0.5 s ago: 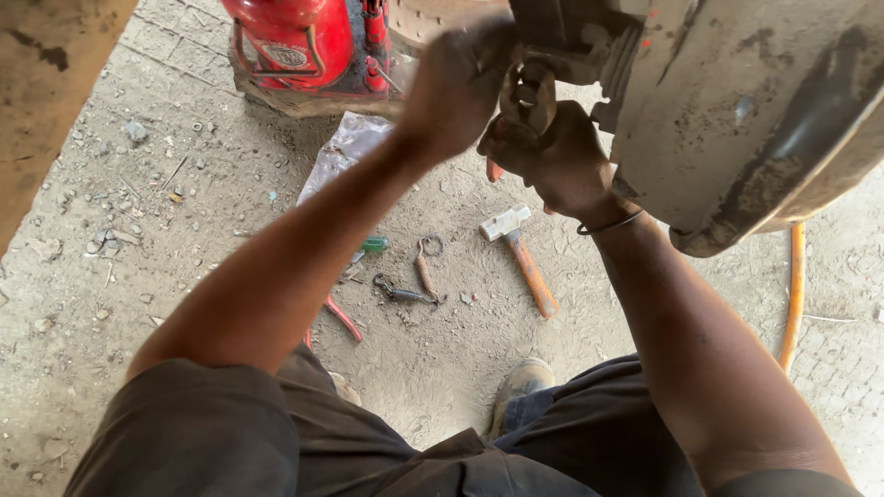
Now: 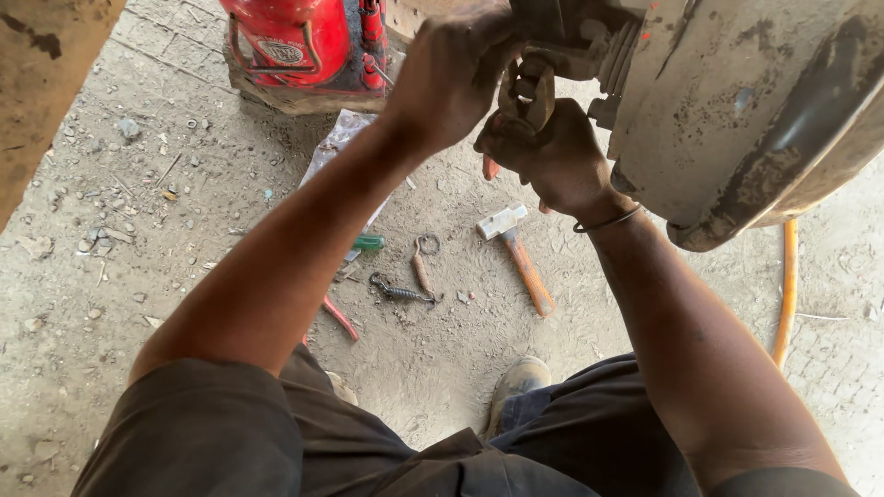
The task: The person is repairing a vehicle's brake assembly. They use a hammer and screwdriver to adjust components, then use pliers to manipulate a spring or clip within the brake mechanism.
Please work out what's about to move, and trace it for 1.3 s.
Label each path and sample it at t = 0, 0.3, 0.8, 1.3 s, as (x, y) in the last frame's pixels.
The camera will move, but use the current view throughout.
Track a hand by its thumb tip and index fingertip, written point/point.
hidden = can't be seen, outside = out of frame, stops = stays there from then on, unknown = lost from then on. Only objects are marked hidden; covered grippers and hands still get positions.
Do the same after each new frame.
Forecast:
left hand: (519, 31)/(530, 19) (518, 12)/(520, 15) (532, 66)/(556, 59) (512, 17)/(524, 4)

